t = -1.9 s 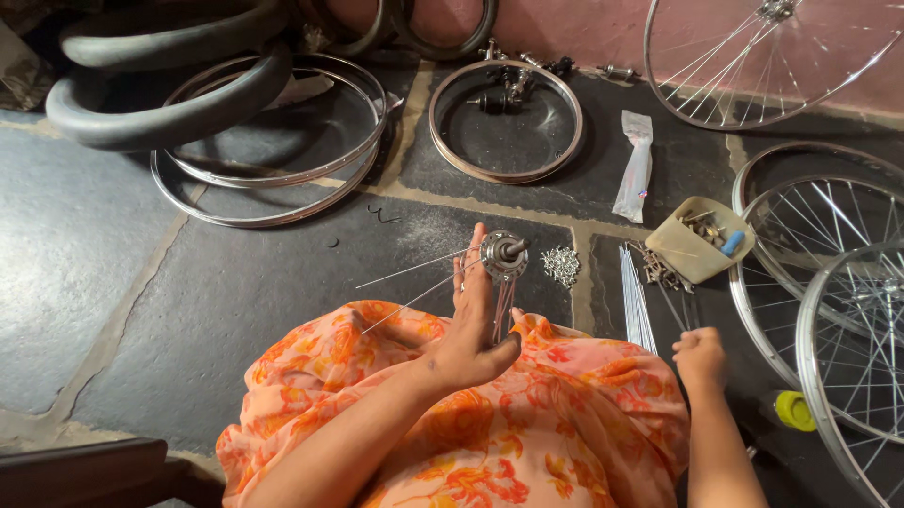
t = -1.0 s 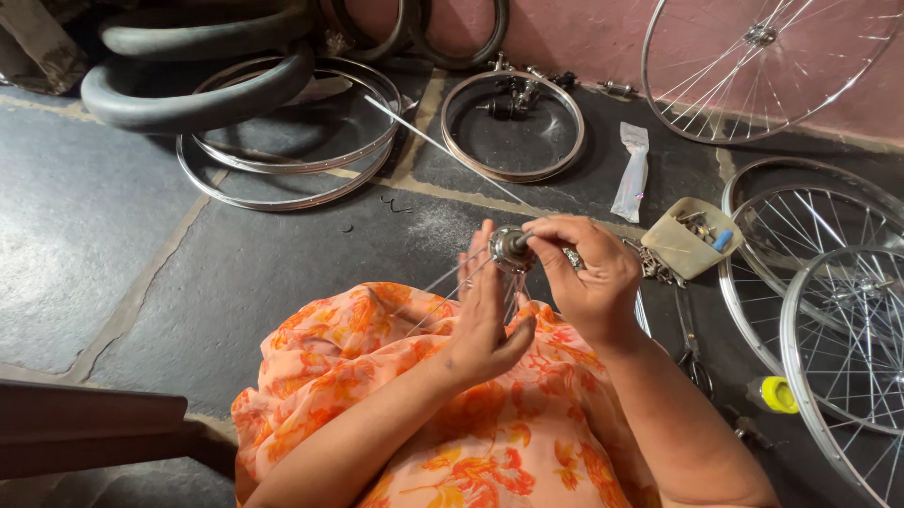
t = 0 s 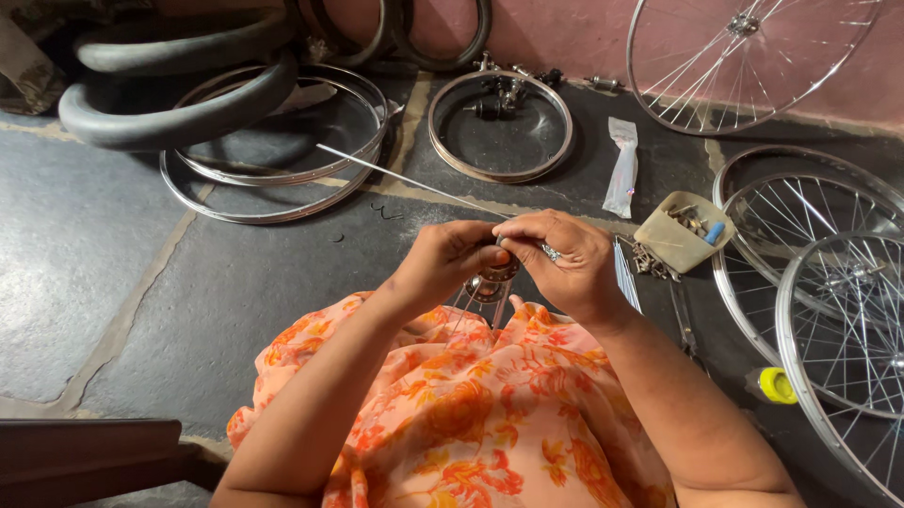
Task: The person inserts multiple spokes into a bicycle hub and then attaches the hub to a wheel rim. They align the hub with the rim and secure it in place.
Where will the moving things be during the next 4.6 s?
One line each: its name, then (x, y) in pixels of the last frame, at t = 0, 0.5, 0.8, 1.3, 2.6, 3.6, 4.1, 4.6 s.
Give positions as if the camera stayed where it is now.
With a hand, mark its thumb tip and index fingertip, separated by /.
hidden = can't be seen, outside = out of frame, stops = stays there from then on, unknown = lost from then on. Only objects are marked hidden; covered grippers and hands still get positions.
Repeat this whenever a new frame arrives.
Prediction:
silver bicycle hub with spokes: (493, 271) (470, 251) (467, 253) (470, 256) (489, 216) (478, 211) (481, 174) (458, 139)
thin metal spoke: (421, 188) (543, 268) (639, 304) (634, 310) hidden hidden hidden hidden
left hand: (503, 254)/(508, 237) (479, 250)/(480, 234) (473, 245)/(473, 231) (473, 250)/(475, 237) (494, 194)/(501, 177) (481, 178)/(497, 187) (507, 137)/(487, 127) (477, 72)/(439, 70)
right hand: (506, 239)/(508, 229) (752, 359)/(731, 332) (854, 380)/(820, 362) (796, 346)/(774, 332) (508, 179)/(490, 114) (540, 251)/(502, 192) (580, 250)/(563, 238) (567, 290)/(571, 277)

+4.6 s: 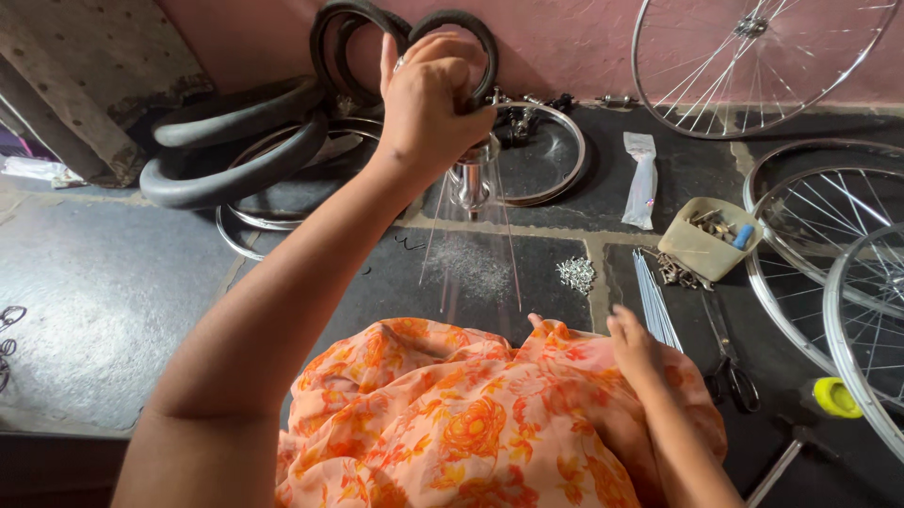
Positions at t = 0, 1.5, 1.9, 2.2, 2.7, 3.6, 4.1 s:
silver bicycle hub with spokes: (472, 172) (472, 144) (481, 162) (464, 186) (500, 195) (506, 271) (511, 275)
left hand: (484, 110)/(448, 113) (472, 102)/(476, 99) (469, 134)/(487, 126) (448, 154)/(466, 143) (473, 175)/(486, 166) (498, 303)/(517, 287) (476, 324)/(461, 302)
right hand: (604, 310)/(609, 296) (567, 297)/(568, 285) (510, 221)/(517, 214) (536, 220)/(543, 215) (578, 204)/(581, 201) (553, 223)/(549, 217) (556, 195)/(540, 181)

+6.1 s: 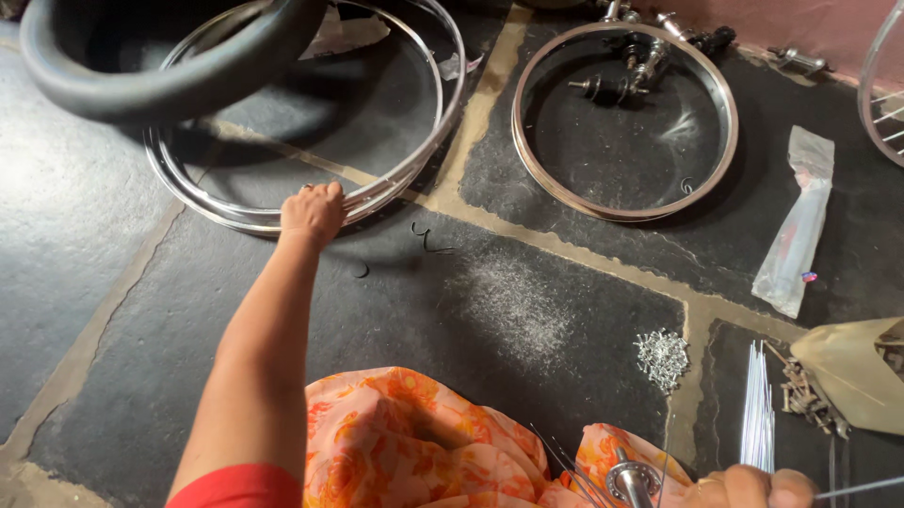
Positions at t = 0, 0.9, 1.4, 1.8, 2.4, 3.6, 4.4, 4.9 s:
silver bicycle hub with spokes: (633, 483) (592, 437) (564, 381) (573, 366) (579, 363) (621, 331) (618, 332) (604, 325)
large chrome wheel rim: (311, 99) outside (455, 21) (547, 89) (530, 81) (609, 239) (611, 245) (613, 245)
left hand: (341, 196)/(334, 192) outside outside (534, 48)/(497, 28) outside (577, 312)/(595, 238) (596, 301)/(602, 179) (575, 328)/(577, 216)
right hand: (799, 503)/(792, 500) (671, 412)/(657, 396) (605, 349)/(588, 337) (615, 329)/(610, 303) (615, 319)/(607, 295) (667, 296)/(666, 273) (657, 298)/(655, 274) (640, 290)/(638, 266)

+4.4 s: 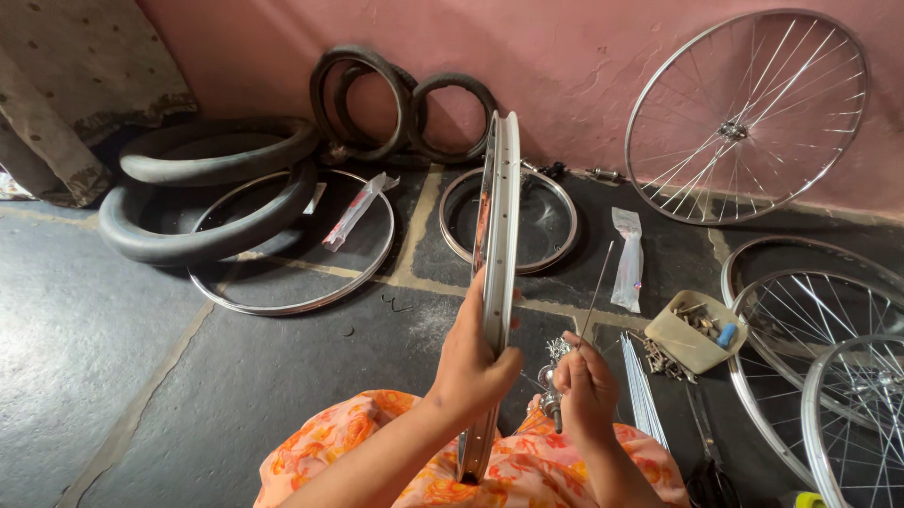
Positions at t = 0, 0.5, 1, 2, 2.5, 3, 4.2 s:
silver bicycle hub with spokes: (552, 392) (539, 388) (538, 396) (544, 397) (546, 399) (543, 394) (517, 383)
large chrome wheel rim: (489, 294) (490, 294) (511, 279) (483, 276) (485, 288) (490, 293) (493, 288)
left hand: (506, 347)/(488, 264) (500, 374)/(481, 291) (499, 420)/(489, 355) (479, 378)/(438, 308) (497, 332)/(474, 250) (493, 383)/(470, 308) (481, 432)/(465, 383)
right hand: (573, 358)/(565, 338) (558, 353)/(551, 333) (555, 359)/(547, 338) (558, 360)/(550, 340) (560, 361)/(551, 340) (555, 357)/(547, 336) (523, 327)/(516, 306)

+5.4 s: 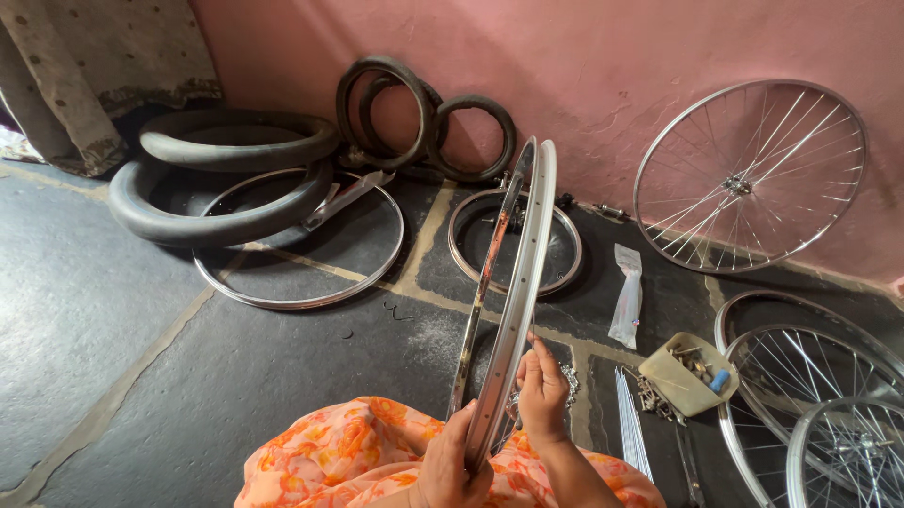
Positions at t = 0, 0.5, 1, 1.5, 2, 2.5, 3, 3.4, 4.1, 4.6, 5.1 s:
silver bicycle hub with spokes: (514, 406) (508, 406) (500, 401) (503, 413) (509, 403) (509, 407) (510, 402) (503, 401) (482, 334) (487, 347) (502, 391)
large chrome wheel rim: (504, 303) (498, 303) (499, 306) (496, 300) (488, 307) (491, 314) (490, 313) (487, 312) (482, 283) (488, 291) (507, 317)
left hand: (476, 454)/(467, 405) (474, 450)/(461, 399) (469, 455)/(459, 403) (492, 404)/(443, 321) (522, 258)/(509, 230) (530, 278)/(507, 236) (529, 277)/(509, 233) (524, 275)/(518, 242) (503, 265)/(515, 224) (495, 302)/(506, 267) (523, 360)/(537, 320)
right hand: (529, 357)/(527, 333) (523, 356)/(522, 331) (512, 356)/(512, 334) (520, 360)/(519, 335) (522, 349)/(523, 325) (525, 356)/(523, 330) (524, 354)/(524, 328) (516, 351)/(516, 324) (499, 292)/(493, 282) (554, 392)/(549, 382) (523, 404)/(527, 405)

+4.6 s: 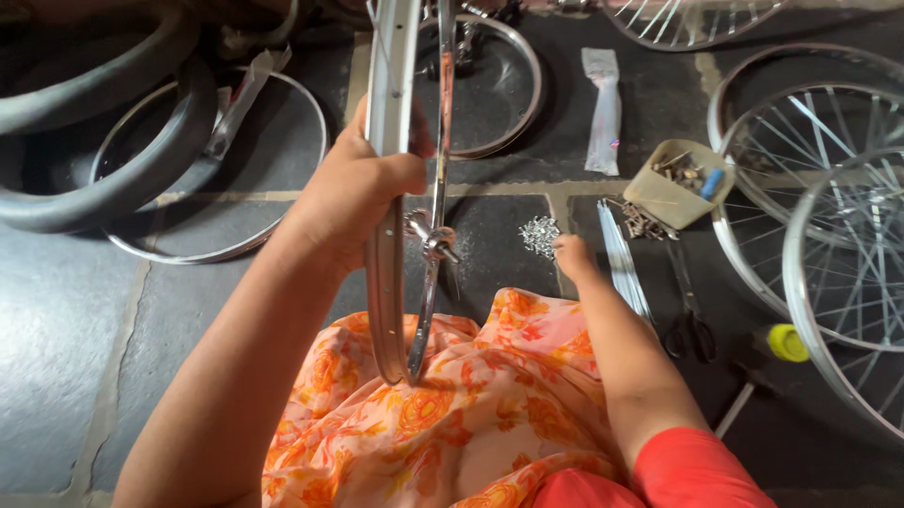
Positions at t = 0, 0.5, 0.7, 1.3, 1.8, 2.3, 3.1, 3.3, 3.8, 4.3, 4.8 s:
silver bicycle hub with spokes: (429, 236) (452, 282) hidden hidden hidden hidden hidden hidden (460, 243) stops
large chrome wheel rim: (410, 169) (436, 197) (451, 190) (444, 166) (451, 158) (450, 159) (451, 161) (450, 158) (440, 159) (428, 164) (423, 171)
small silver spoke nipple: hidden hidden hidden (471, 37) (467, 34) (449, 42) hidden hidden hidden hidden hidden
left hand: (421, 180)/(422, 129) (468, 242)/(473, 188) (487, 237)/(489, 190) (490, 174)/(484, 144) (502, 168)/(499, 131) (502, 170)/(498, 133) (503, 174)/(499, 138) (499, 175)/(494, 142) (469, 185)/(471, 147) (459, 188)/(462, 146) (449, 193)/(454, 146)
right hand: (544, 236)/(537, 227) (516, 257)/(521, 256) (525, 235)/(526, 235) (484, 23)/(477, 11) (481, 34)/(466, 18) (474, 50)/(450, 29) (455, 51)/(474, 25) (446, 53)/(454, 31) (412, 58)/(444, 43) (400, 60)/(413, 51) (381, 60)/(406, 49)

